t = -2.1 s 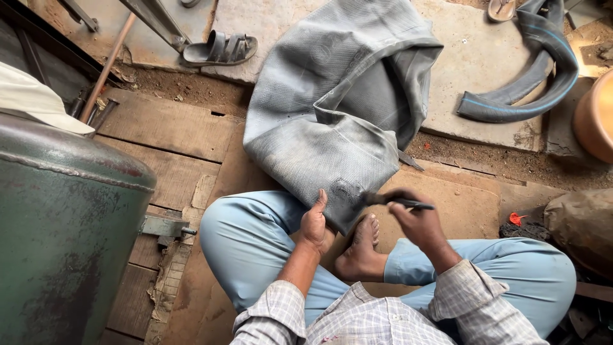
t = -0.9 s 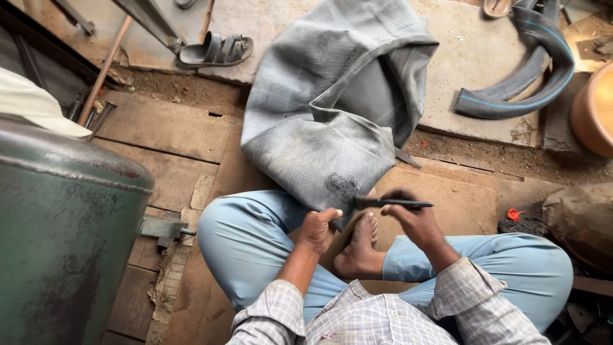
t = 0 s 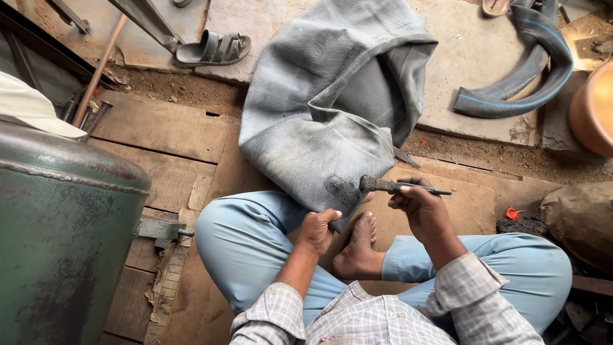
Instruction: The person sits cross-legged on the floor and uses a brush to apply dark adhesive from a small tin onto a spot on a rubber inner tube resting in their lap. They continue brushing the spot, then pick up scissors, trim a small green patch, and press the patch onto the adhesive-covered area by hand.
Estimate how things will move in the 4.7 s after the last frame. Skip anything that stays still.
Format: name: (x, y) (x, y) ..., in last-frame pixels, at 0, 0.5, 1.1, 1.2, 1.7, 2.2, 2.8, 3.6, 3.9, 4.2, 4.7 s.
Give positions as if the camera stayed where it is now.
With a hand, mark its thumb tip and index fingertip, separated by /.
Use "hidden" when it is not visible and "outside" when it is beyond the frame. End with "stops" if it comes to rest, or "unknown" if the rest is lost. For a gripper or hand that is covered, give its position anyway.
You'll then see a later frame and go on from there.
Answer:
large grey rubber inner tube: (333, 113) (331, 112) (327, 106) (330, 103) (334, 107) (330, 114) (325, 104) (325, 105) (331, 109) (331, 113) (329, 114)
black brush-like hand tool: (403, 188) (398, 203) (544, 215) (539, 214) (516, 203) (454, 222) (472, 165) (457, 156) (408, 187) (374, 196) (384, 208)
left hand: (337, 213)/(343, 206) (337, 214)/(341, 208) (334, 214)/(341, 205) (334, 212)/(339, 204) (336, 212)/(341, 207) (343, 216)/(348, 211) (332, 218)/(337, 212) (336, 219)/(341, 216) (335, 210)/(342, 206) (318, 196)/(339, 198) (315, 195)/(337, 195)
right hand: (405, 191)/(400, 183) (405, 201)/(399, 195) (558, 220)/(545, 211) (555, 221)/(542, 212) (546, 204)/(525, 213) (474, 205)/(453, 205) (475, 151)/(463, 149) (472, 158)/(459, 146) (405, 186)/(400, 185) (368, 194)/(362, 188) (373, 206)/(370, 202)

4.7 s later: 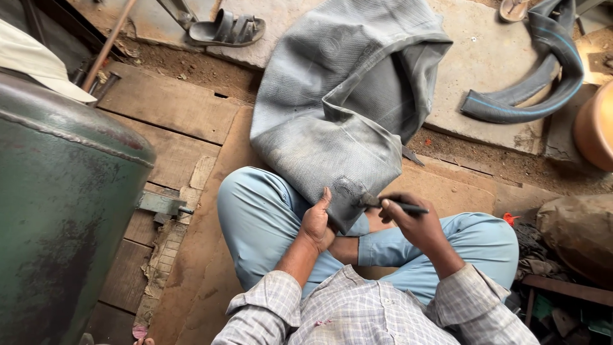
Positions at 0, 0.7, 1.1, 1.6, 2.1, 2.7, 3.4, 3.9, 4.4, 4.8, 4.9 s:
black brush-like hand tool: (394, 205) (385, 204) (391, 193) (396, 189) (388, 190) (385, 193) (381, 188) (381, 183) (373, 181) (376, 179) (370, 183)
right hand: (383, 202)/(380, 198) (380, 204)/(375, 197) (381, 195)/(379, 186) (387, 192)/(384, 183) (377, 194)/(375, 184) (379, 193)/(378, 184) (376, 189)/(374, 179) (374, 185)/(371, 178) (368, 181)/(366, 174) stops

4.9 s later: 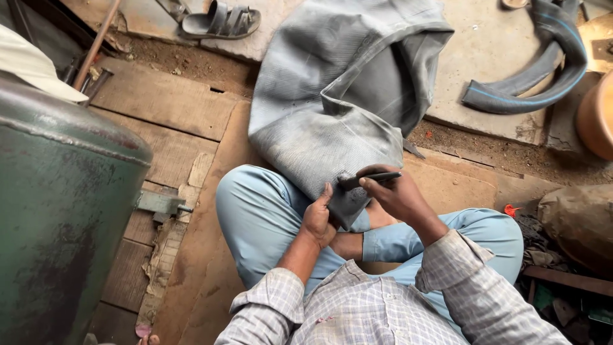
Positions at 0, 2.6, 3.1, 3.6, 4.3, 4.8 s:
large grey rubber inner tube: (346, 103) hidden hidden (406, 96) (392, 100) (401, 92)
flat rectangular tan box: hidden hidden hidden hidden (510, 249) (540, 250)
right hand: (364, 180)/(362, 174) outside outside outside (495, 221)/(520, 247) (431, 296)/(436, 291)

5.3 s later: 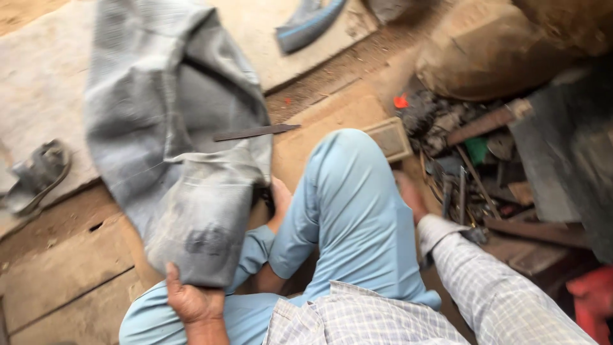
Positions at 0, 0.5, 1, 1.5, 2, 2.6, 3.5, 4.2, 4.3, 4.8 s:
large grey rubber inner tube: (182, 144) (179, 146) (171, 160) (164, 167) (140, 167) stops
black and green patch strip: hidden (371, 114) (430, 151) (355, 114) (255, 221) (248, 219) (238, 209) (223, 216) (222, 218) (239, 211)
left hand: (167, 264)/(182, 240) (194, 264)/(209, 246) (210, 264)/(223, 247) (240, 266)/(248, 272) (238, 230)/(236, 220) (232, 242)/(230, 228) (216, 250)/(192, 235) (171, 245)/(156, 232) (170, 245)/(156, 231) (201, 230)/(183, 215)
right hand: (396, 186)/(395, 175) (370, 143)/(368, 111) (405, 156)/(432, 137) (352, 128)/(345, 106) (253, 232)/(230, 208) (245, 210)/(235, 198) (249, 201)/(244, 177) (254, 210)/(248, 202) (253, 212)/(250, 207) (264, 203)/(264, 200)

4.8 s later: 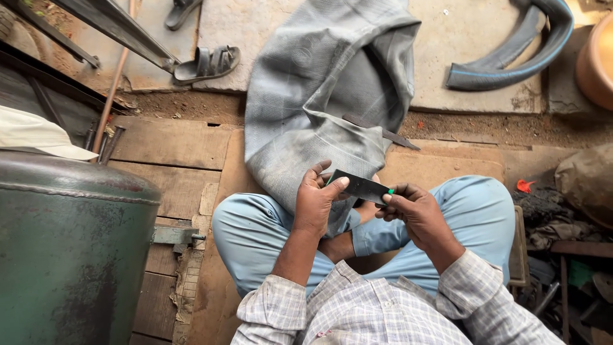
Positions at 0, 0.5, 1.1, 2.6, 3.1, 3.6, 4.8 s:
black and green patch strip: (362, 188) (314, 175) (314, 164) (313, 188) (325, 187) (331, 157) (303, 154)
left hand: (344, 179)/(332, 161) (304, 172)/(299, 165) (303, 170)/(297, 157) (301, 184)/(303, 177) (308, 183)/(313, 173) (325, 175)/(328, 158) (305, 178)/(306, 149)
right hand: (389, 195)/(388, 193) (525, 223)/(527, 223) (440, 323)/(452, 311) (510, 308)/(530, 317) (525, 318)/(521, 324) (451, 196)/(450, 210) (383, 226)/(386, 230)

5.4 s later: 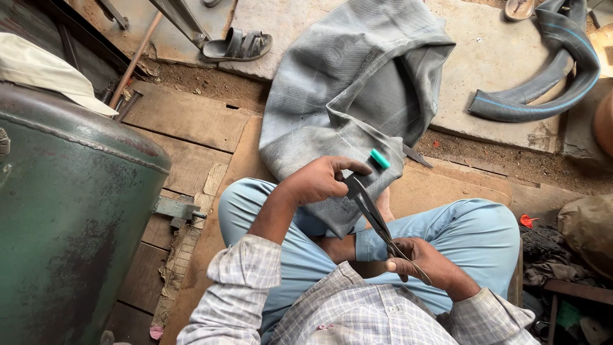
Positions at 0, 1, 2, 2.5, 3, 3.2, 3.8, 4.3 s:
black and green patch strip: (365, 172) (374, 181) (374, 187) (373, 188) (376, 179) (377, 180) (383, 186) (389, 193)
left hand: (346, 193)/(370, 174) (348, 197)/(378, 179) (352, 205)/(380, 185) (352, 201)/(378, 167) (362, 185)/(367, 186) (365, 187)/(371, 191) stops
right hand: (388, 267)/(385, 264) (383, 262)/(386, 263) (382, 266)/(387, 268) (377, 265)/(385, 270) (373, 255)/(385, 261) (374, 255)/(383, 261) (377, 240)/(382, 254) (373, 238)/(378, 253)

